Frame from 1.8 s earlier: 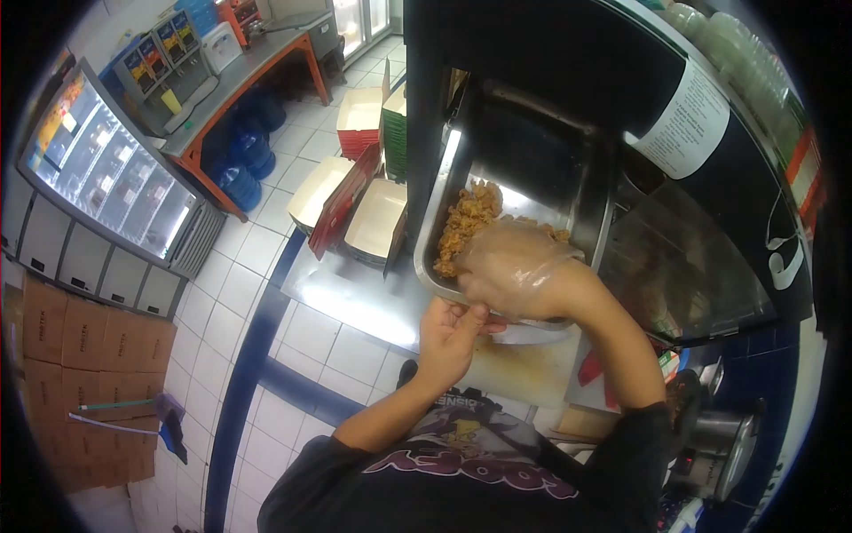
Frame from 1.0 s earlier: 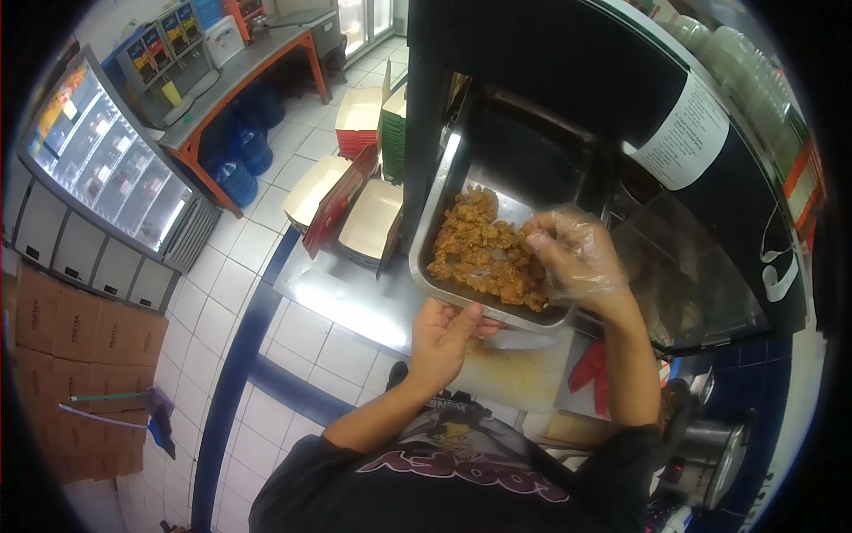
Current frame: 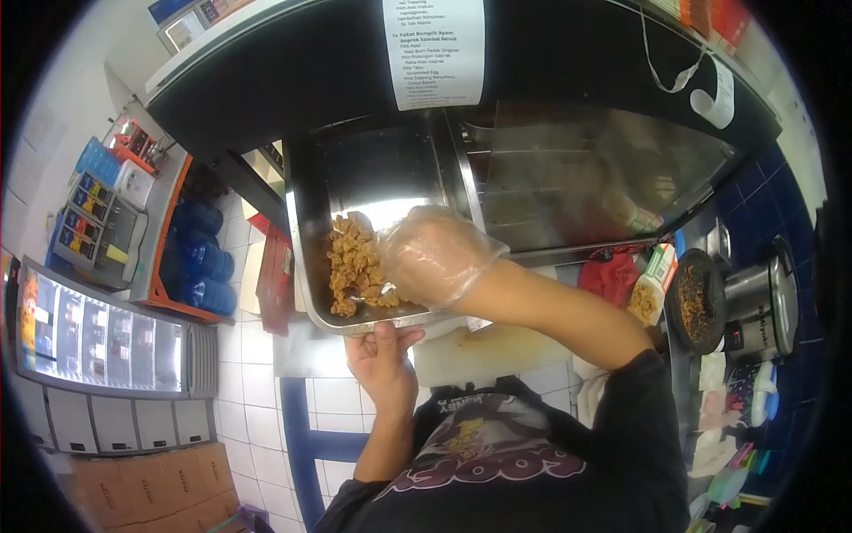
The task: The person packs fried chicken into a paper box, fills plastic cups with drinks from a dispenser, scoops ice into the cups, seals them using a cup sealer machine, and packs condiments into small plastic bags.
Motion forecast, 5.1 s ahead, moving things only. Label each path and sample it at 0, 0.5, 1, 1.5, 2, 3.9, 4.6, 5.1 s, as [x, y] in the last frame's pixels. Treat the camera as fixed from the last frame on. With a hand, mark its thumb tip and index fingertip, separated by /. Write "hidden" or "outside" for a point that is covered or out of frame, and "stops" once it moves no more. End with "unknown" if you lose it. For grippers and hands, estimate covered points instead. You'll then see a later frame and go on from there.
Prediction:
steel tray of fried chicken: [379, 220] [362, 200] [373, 196] [369, 201] [384, 208] hidden hidden hidden
handful of fried chicken: [397, 266] [589, 299] [652, 310] [656, 292] [652, 300] [640, 508] [691, 486] [691, 486]
white, green and red paper box: [651, 289] [651, 289] [651, 289] [651, 289] [661, 284] [654, 509] [704, 483] [704, 483]
left hand: [381, 319]/[373, 308] [348, 314]/[341, 295] [388, 277]/[361, 256] [401, 268]/[392, 257] [417, 282]/[408, 268] [376, 183]/[364, 171] [616, 420]/[608, 413] [540, 398]/[535, 395]
right hand: [405, 267]/[405, 260] [433, 274]/[434, 261] [647, 313]/[647, 309] [654, 296]/[658, 289] [659, 303]/[657, 298] [635, 520]/[628, 520] [666, 463]/[658, 454] [597, 414]/[554, 410]

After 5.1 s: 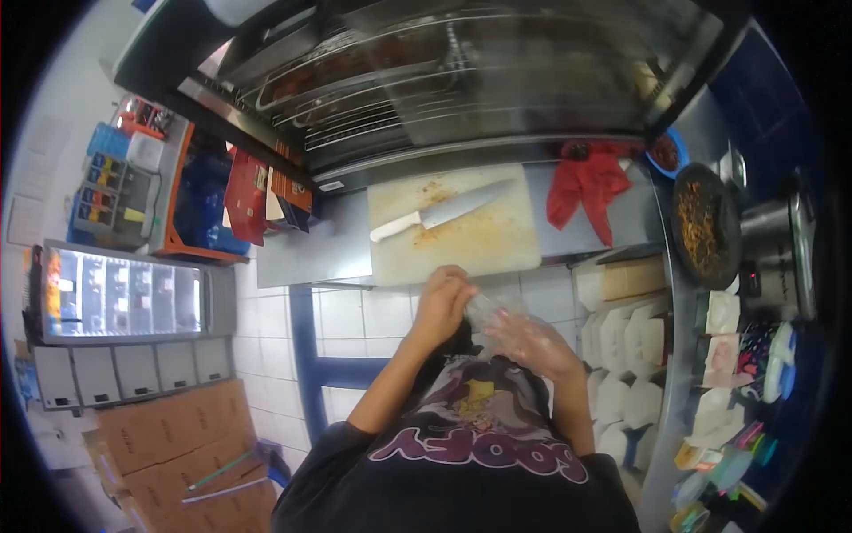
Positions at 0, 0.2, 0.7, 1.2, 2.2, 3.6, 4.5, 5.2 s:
white-handled kitchen knife: [442, 213] [442, 213] [441, 216] [442, 222] [429, 225] stops
red cloth: [587, 187] [587, 187] [587, 187] [579, 188] [379, 228] [343, 225] [331, 235] [331, 234]
left hand: [475, 292]/[471, 290] [436, 251]/[429, 251] [398, 244]/[389, 230] [406, 242]/[391, 222] [372, 226]/[373, 212] [342, 216]/[338, 224] [343, 229]/[337, 228] [338, 220]/[336, 226]
right hand: [542, 320]/[498, 313] [552, 273]/[505, 267] [517, 210]/[498, 218] [585, 167]/[602, 161] [384, 253]/[381, 225] [420, 281]/[416, 281] [417, 278]/[415, 278] [426, 283]/[422, 280]

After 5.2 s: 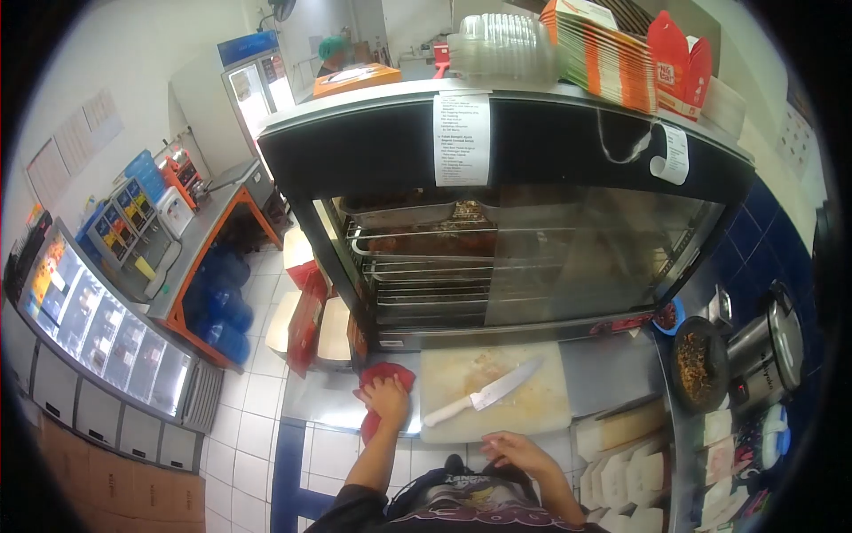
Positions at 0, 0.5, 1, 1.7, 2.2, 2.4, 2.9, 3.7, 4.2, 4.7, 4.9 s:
left hand: [397, 377]/[389, 380] [397, 405]/[382, 392] [275, 512]/[274, 516] [199, 414]/[204, 411] [146, 363]/[152, 367] [143, 344]/[148, 346] [124, 269]/[127, 270] [119, 281]/[121, 287] [110, 265]/[109, 268] [90, 209]/[81, 201] [92, 209]/[87, 199]
right hand: [493, 442]/[484, 440] [459, 453]/[449, 454] [383, 403]/[400, 387] [315, 367]/[327, 360] [242, 328]/[252, 326] [162, 265]/[166, 264] [89, 217]/[90, 215] [84, 224]/[84, 221] [93, 210]/[94, 204] stops

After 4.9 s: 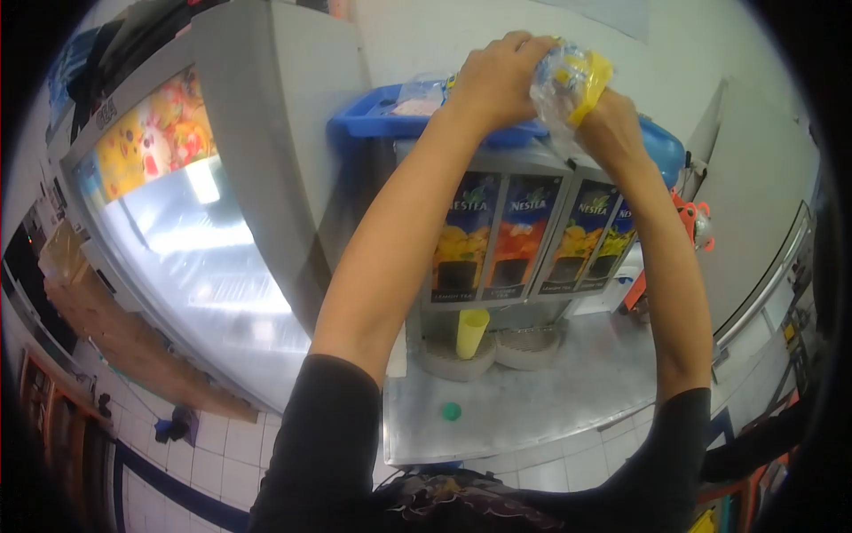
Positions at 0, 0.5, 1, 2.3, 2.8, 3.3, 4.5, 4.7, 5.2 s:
plastic sleeve of cups with yellow print: [566, 83] [581, 80] [595, 94] [547, 106] [512, 105] [518, 102] [507, 94] [502, 99] [481, 88]
clear plastic cup: hidden hidden hidden hidden hidden [549, 108] [583, 87] [634, 194] [536, 481]
clear plastic cup: hidden hidden hidden hidden hidden hidden [599, 94] [651, 196] [542, 481]
left hand: [543, 99]/[554, 43] [558, 94]/[558, 36] [591, 117]/[596, 68] [539, 68]/[529, 79] [479, 77]/[470, 82] [521, 130]/[527, 80] [525, 119]/[522, 65] [506, 116]/[485, 56] [523, 506]/[561, 456]
right hand: [562, 100]/[567, 91] [576, 94]/[585, 79] [603, 112]/[610, 105] [588, 87]/[580, 88] [563, 98]/[547, 104] [578, 108]/[576, 96] [617, 82]/[620, 79] [684, 155]/[683, 152] [549, 469]/[552, 469]

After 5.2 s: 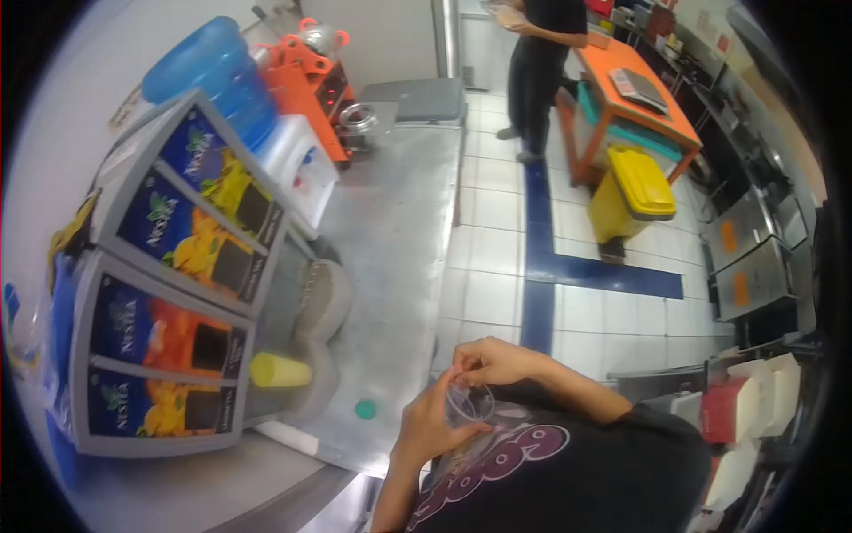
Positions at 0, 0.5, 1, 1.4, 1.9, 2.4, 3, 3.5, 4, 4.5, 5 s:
clear plastic cup: [467, 404] [480, 304] [291, 257] [293, 260] [295, 263] [294, 261] [301, 264] [305, 271] [348, 314] [363, 310] [365, 310]
clear plastic cup: [470, 397] [542, 263] [549, 203] [523, 200] [477, 197] [467, 193] [471, 198] [400, 205] [295, 246] stops
left hand: [490, 434]/[451, 365] [494, 311]/[465, 291] [299, 230]/[275, 253] [293, 235]/[281, 248] [296, 240]/[285, 250] [297, 238]/[280, 252] [307, 240]/[284, 260] [312, 251]/[289, 271] [356, 294]/[333, 317] [374, 296]/[345, 314] [370, 325]/[363, 334]
right hand: [461, 381]/[463, 375] [539, 256]/[527, 257] [587, 202]/[527, 203] [558, 195]/[507, 198] [502, 178]/[463, 183] [485, 172]/[451, 179] [484, 177]/[456, 182] [411, 206]/[385, 197] [285, 260]/[275, 235] [287, 264]/[277, 246] [289, 263]/[279, 248]

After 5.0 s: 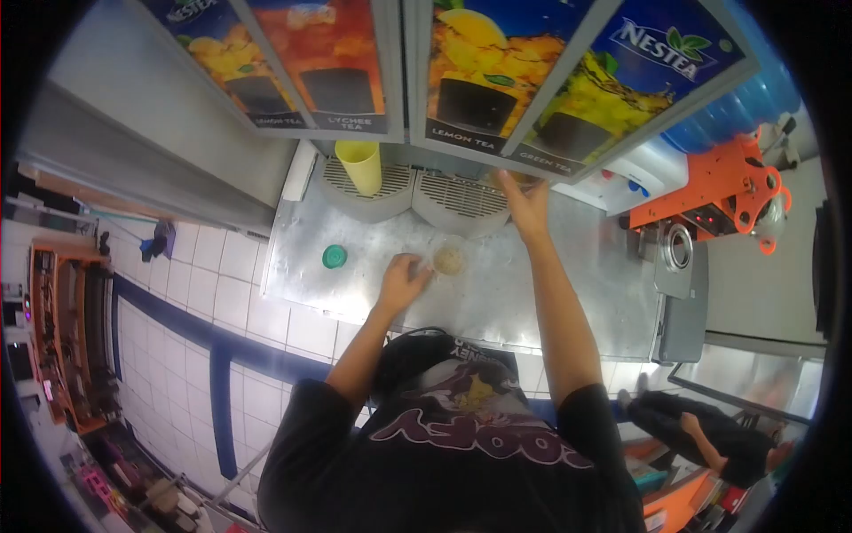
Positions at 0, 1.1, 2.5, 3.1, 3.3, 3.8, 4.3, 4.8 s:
clear plastic cup: [449, 260] [449, 260] [449, 260] [454, 252] [486, 213] [505, 176] [498, 182] [494, 195]
clear plastic cup: [522, 180] [519, 179] [502, 198] [526, 281] [527, 290] stops
left hand: [428, 270]/[418, 259] [396, 261]/[395, 264] [411, 267]/[407, 256] [478, 269]/[451, 234] [511, 233]/[480, 192] [533, 190]/[511, 161] [520, 198]/[496, 164] [514, 215]/[496, 177]
right hand: [500, 174]/[521, 156] [495, 177]/[524, 157] [489, 208]/[514, 190] [509, 290]/[542, 271] [511, 305]/[541, 283] [536, 341]/[573, 328] [547, 352]/[582, 344] [518, 321]/[561, 293]

